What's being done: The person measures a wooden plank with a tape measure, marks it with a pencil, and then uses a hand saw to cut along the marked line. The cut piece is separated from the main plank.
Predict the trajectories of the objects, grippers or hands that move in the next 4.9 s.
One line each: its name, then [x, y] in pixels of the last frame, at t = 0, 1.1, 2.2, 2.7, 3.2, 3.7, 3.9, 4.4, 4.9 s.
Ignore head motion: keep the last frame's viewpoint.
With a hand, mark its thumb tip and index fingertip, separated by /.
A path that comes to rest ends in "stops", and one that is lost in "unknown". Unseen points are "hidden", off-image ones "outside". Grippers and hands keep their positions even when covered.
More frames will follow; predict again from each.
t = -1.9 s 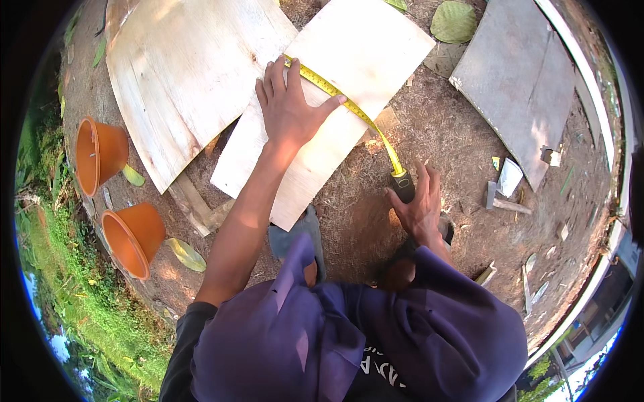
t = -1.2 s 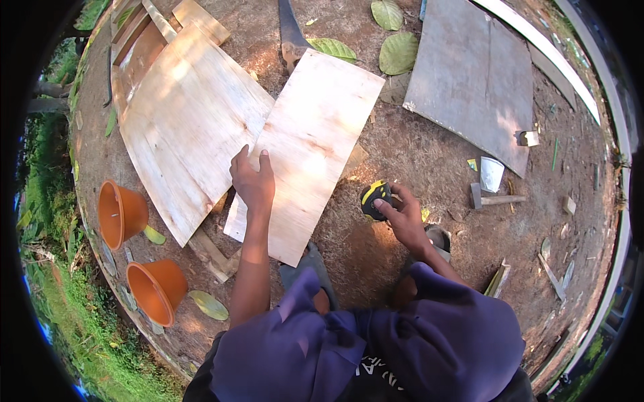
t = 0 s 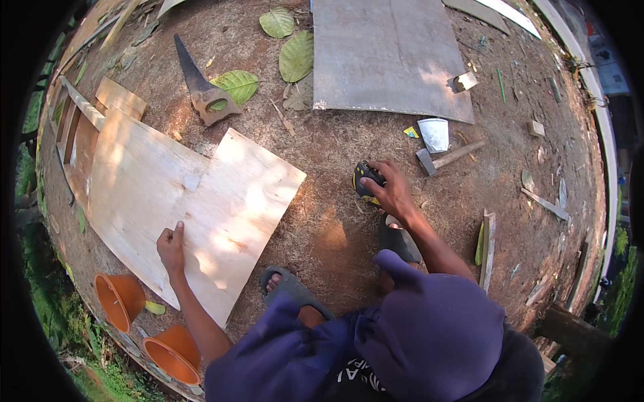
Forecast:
black and yellow tape measure: [368, 179] hidden [380, 152] stops
small rectangular plywood plank: [229, 221] [204, 244] [207, 249] [216, 257] [204, 260] [188, 258] stops
hand saw with wooden handle: [199, 86] [199, 86] [273, 65] [279, 182] [268, 208] [261, 202] [259, 203] [268, 212] [267, 223]
left hand: [179, 222]/[176, 244] [271, 252]/[234, 217] [211, 251]/[177, 246] [195, 263]/[194, 281] [191, 243]/[173, 242] [262, 218]/[206, 199] [265, 229]/[220, 207] [252, 246]/[225, 226] [247, 227]/[205, 204]
right hand: [365, 181]/[371, 164] [244, 119]/[231, 112] [330, 78]/[332, 86] [359, 189]/[360, 208] [333, 205]/[335, 221] [316, 202]/[318, 186] [302, 208]/[305, 191] [320, 224]/[325, 211] [320, 237]/[325, 224]

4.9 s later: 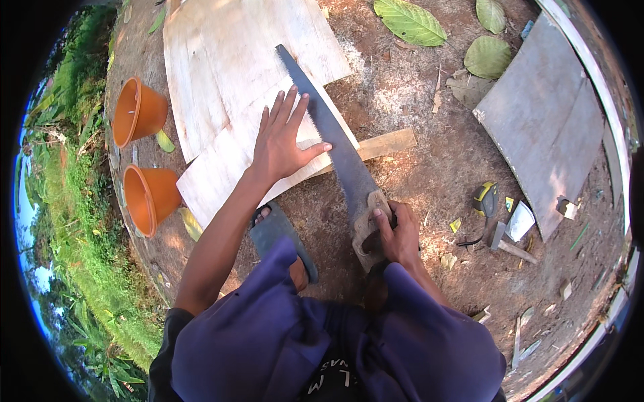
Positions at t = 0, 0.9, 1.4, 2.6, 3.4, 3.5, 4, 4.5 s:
short dark pencil: hidden hidden hidden hidden hidden hidden [382, 152] [359, 105]
right hand: [377, 212]/[389, 204] [374, 216]/[383, 207] [376, 215]/[384, 208] [378, 213]/[385, 206] [394, 208]/[395, 196] [402, 199]/[400, 186] [380, 156]/[380, 152] [359, 105]/[352, 107]

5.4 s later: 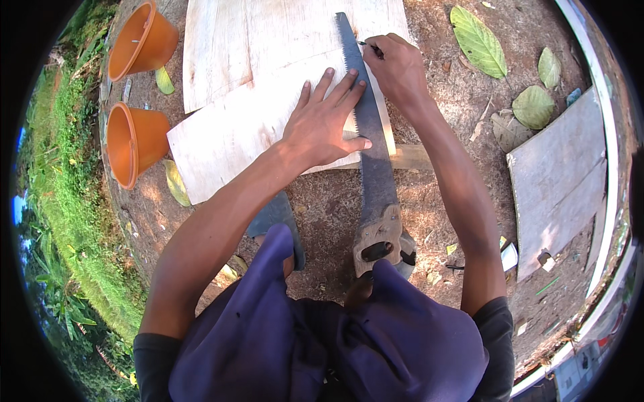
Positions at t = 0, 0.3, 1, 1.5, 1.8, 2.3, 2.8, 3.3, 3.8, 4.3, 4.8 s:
short dark pencil: [372, 48] [372, 48] [370, 52] [375, 62] [381, 74] [391, 108] [403, 159] [405, 147] [403, 166] [402, 165] [397, 145]
right hand: [367, 48]/[370, 44] [367, 49]/[369, 45] [367, 52]/[369, 48] [373, 63]/[376, 65] [379, 74]/[379, 75] [388, 111]/[392, 112] [400, 161]/[400, 156] [402, 150]/[402, 138] [397, 165]/[399, 155] [396, 165]/[398, 155] [394, 147]/[395, 138]

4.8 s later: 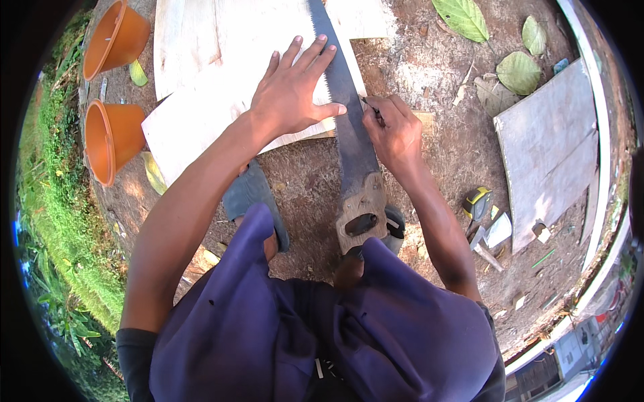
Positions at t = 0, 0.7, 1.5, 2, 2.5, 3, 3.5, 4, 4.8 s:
hand saw with wooden handle: [352, 125] [352, 125] [352, 125] [352, 125] [352, 125] [352, 125] [348, 121] [455, 118] [443, 121]
short dark pencil: [374, 111] [372, 118] [363, 81] [351, 28] [348, 44] [381, 77] hidden hidden hidden
right hand: [371, 113]/[371, 104] [365, 109]/[366, 100] [359, 75]/[359, 76] [347, 36]/[348, 34] [340, 38]/[342, 33] [376, 80]/[376, 72] [369, 183]/[377, 172] [440, 168]/[440, 161] [431, 173]/[432, 165]

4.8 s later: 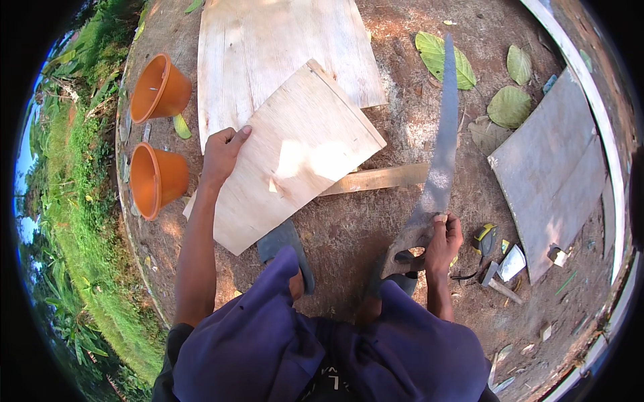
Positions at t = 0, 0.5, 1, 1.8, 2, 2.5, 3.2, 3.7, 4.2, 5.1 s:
small rectangular plywood plank: [283, 158] [253, 111] [295, 99] [308, 105] stops
hand saw with wooden handle: [441, 169] [431, 161] [414, 169] [348, 179] [349, 177] [349, 174] [347, 177] [344, 177] stops
left hand: [246, 127]/[234, 152] [194, 82]/[206, 95] [230, 82]/[244, 92] [336, 144]/[318, 93] stops
right hand: [437, 217]/[438, 210] [431, 214]/[432, 207] [423, 236]/[425, 226] [370, 223]/[378, 216] [368, 223]/[378, 214] [368, 218]/[377, 210] [362, 218]/[372, 210] [359, 220]/[369, 211] [356, 216]/[367, 208] [356, 215]/[367, 206]

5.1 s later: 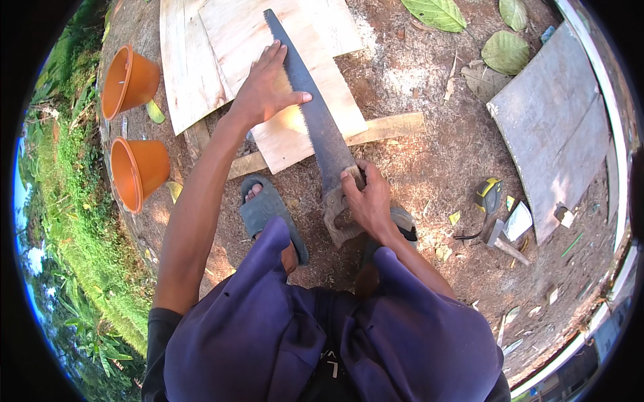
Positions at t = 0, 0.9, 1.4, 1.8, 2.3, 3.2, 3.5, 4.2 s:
short dark pencil: hidden hidden hidden hidden hidden [382, 143] [368, 110] [312, 13]
right hand: [345, 175]/[357, 164] [345, 176]/[356, 165] [345, 176]/[356, 165] [344, 174]/[356, 163] [348, 174]/[356, 164] [387, 148]/[380, 145] [377, 109]/[370, 105] [303, 16]/[306, 10]

